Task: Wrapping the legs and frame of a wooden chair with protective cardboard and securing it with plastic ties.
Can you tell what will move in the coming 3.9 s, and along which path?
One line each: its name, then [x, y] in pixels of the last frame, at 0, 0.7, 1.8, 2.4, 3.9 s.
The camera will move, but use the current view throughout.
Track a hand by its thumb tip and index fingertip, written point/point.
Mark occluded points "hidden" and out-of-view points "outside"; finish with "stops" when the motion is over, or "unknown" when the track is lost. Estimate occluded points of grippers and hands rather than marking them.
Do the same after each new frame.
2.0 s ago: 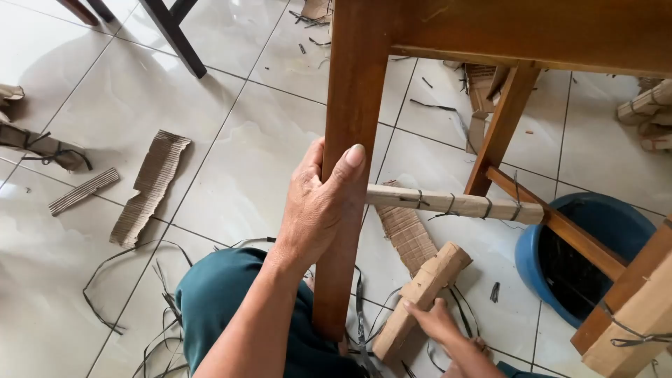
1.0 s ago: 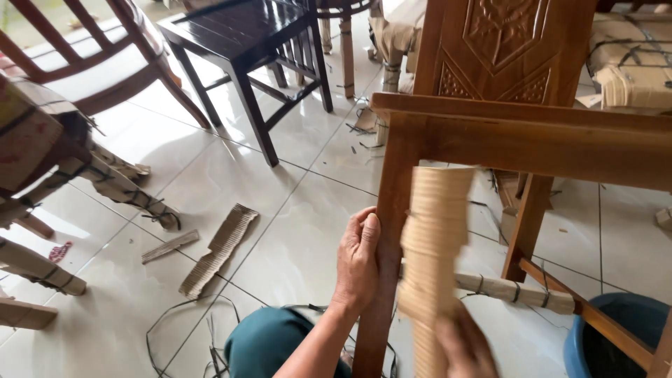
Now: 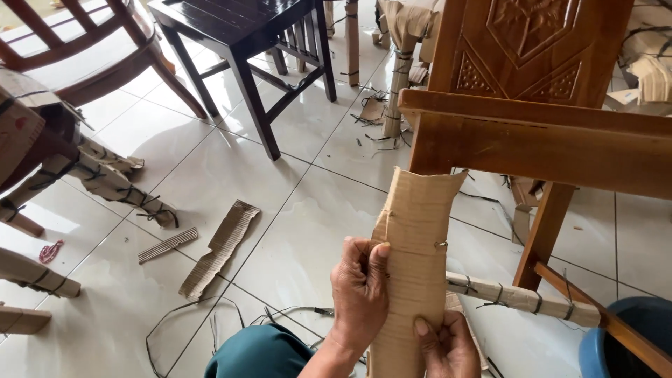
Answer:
torn brown cardboard strip: [414, 273] [399, 277] [406, 246] [409, 256] [323, 293]
pale wide cardboard strip: [462, 320] [462, 320] [462, 320] [453, 317] [471, 377]
left hand: [386, 248]/[381, 260] [375, 323]/[383, 306] [429, 279]/[400, 216] [434, 276]/[399, 217] [367, 286]/[378, 266]
right hand: [422, 327]/[425, 323] [409, 339]/[410, 334] [381, 365]/[410, 323] [472, 353]/[494, 337] [476, 360]/[477, 374]

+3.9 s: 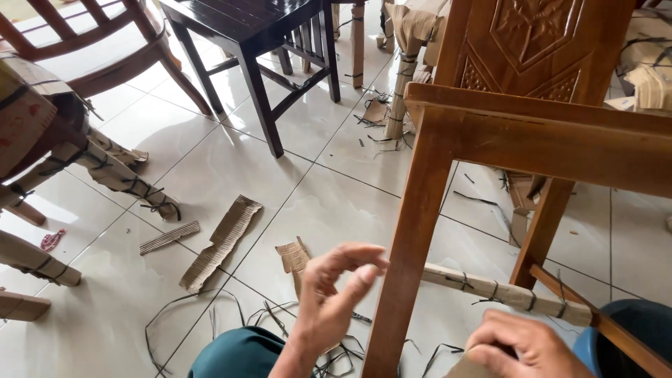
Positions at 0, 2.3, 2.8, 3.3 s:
pale wide cardboard strip: [469, 367] [406, 266] [401, 274] [388, 272]
left hand: [374, 273]/[384, 254] [413, 297]/[378, 242] [407, 324]/[374, 269] [409, 322]/[377, 271]

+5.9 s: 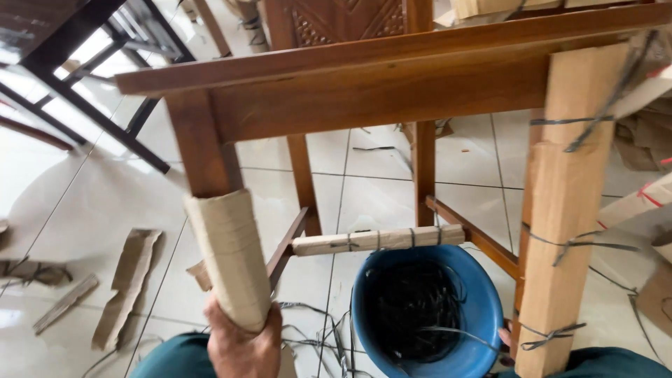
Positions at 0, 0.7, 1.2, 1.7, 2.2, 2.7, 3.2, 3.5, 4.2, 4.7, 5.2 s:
pale wide cardboard strip: [239, 273] [253, 285] [251, 273] [250, 274] [254, 280] [252, 293] [251, 275] [260, 281] [235, 286] [210, 293] [185, 294]
black plastic tie: hidden hidden hidden [364, 290] [409, 260] [334, 232] [289, 263] [213, 223] [176, 237] [238, 244] [213, 252]
left hand: [274, 313]/[223, 286] [286, 314]/[198, 293] [275, 242]/[195, 216] [245, 255]/[192, 233] [234, 269]/[204, 248] [184, 262]/[200, 246] [228, 249]/[204, 226] [198, 242]/[237, 237] [171, 239]/[199, 245] [212, 250]/[204, 234] [238, 268]/[226, 231]

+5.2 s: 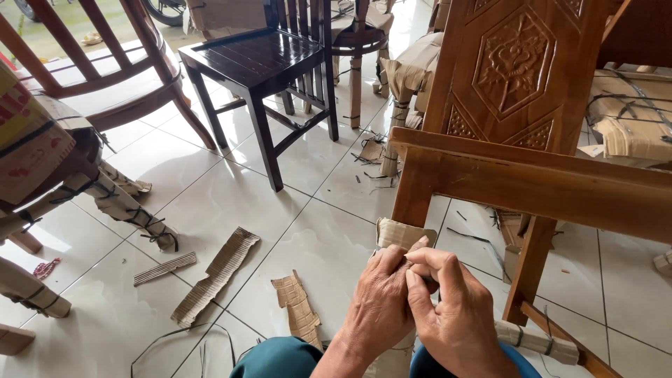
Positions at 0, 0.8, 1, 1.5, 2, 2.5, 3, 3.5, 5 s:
pale wide cardboard strip: [400, 289] [411, 298] [405, 300] [393, 303] stops
black plastic tie: [412, 265] [419, 260] [419, 267] [403, 261] [396, 255] [399, 260] stops
left hand: [426, 285]/[431, 252] [417, 268]/[428, 240] [403, 268]/[421, 239] [401, 256]/[398, 215] [391, 274]/[379, 225] [406, 279]/[400, 265] [398, 272]/[398, 267] [390, 261]/[390, 263] [403, 346]/[357, 303]
right hand: [412, 281]/[416, 258] [427, 260]/[425, 262] [434, 267]/[430, 272] [407, 281]/[412, 260] [408, 279]/[404, 259] [409, 266]/[409, 272] [421, 265]/[428, 268] [443, 255]/[439, 279] [436, 253]/[421, 262]

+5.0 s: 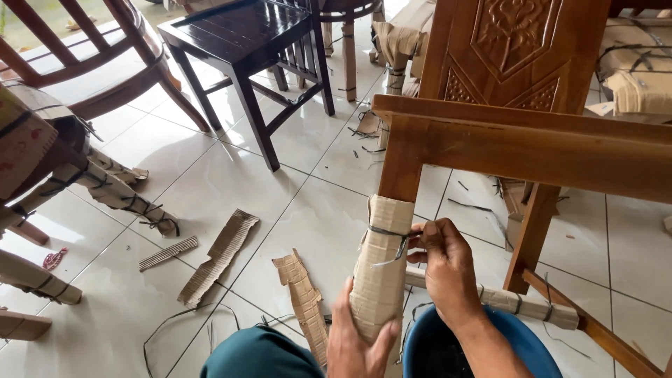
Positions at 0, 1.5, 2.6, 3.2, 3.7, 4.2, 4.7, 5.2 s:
pale wide cardboard strip: [379, 281] [394, 271] stops
black plastic tie: [393, 234] [417, 227] [420, 225] [416, 226] [410, 221] [409, 223] [408, 231] [412, 231]
left hand: [396, 320]/[350, 281] [394, 231]/[395, 234] [411, 237]/[412, 232] [408, 238]/[416, 236] [406, 234]/[401, 214] [399, 236]/[400, 200] [401, 240]/[401, 207] [393, 229]/[396, 225]
right hand: [427, 227]/[412, 237] [445, 221]/[432, 235] [450, 224]/[435, 233] [428, 232]/[420, 219] [420, 240]/[420, 237] [415, 238]/[415, 235] [412, 238]/[412, 231] [432, 232]/[421, 247]

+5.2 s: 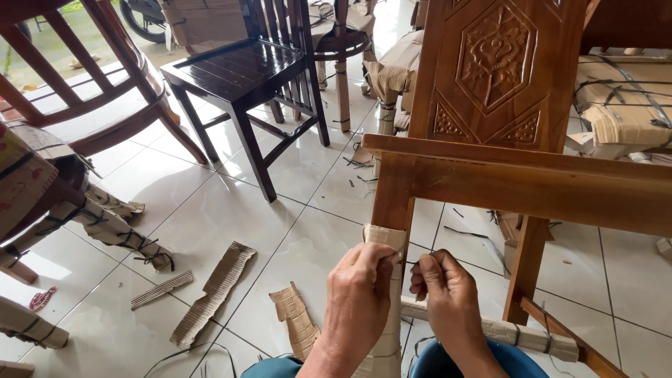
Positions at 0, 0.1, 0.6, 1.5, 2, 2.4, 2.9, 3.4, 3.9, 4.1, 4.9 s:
black plastic tie: [405, 261] [405, 259] [393, 259] [412, 265] [413, 256] [415, 260] [419, 260] [419, 262] [410, 263] [408, 268] [402, 267]
left hand: [387, 260]/[389, 257] [388, 261]/[388, 260] [377, 259]/[377, 260] [414, 276]/[415, 269] [410, 268]/[414, 261] [412, 250]/[416, 248] [407, 272]/[422, 260] [413, 271]/[418, 263] [405, 272]/[408, 266] [405, 270]/[406, 264] [393, 275]/[391, 247]
right hand: [425, 261]/[415, 277] [425, 263]/[414, 275] [420, 269]/[414, 284] [412, 274]/[407, 275] [409, 273]/[407, 274] [424, 271]/[421, 282] [418, 269]/[422, 273] [424, 270]/[423, 264] [417, 275]/[411, 266] [413, 276]/[414, 275] [411, 278]/[404, 272]

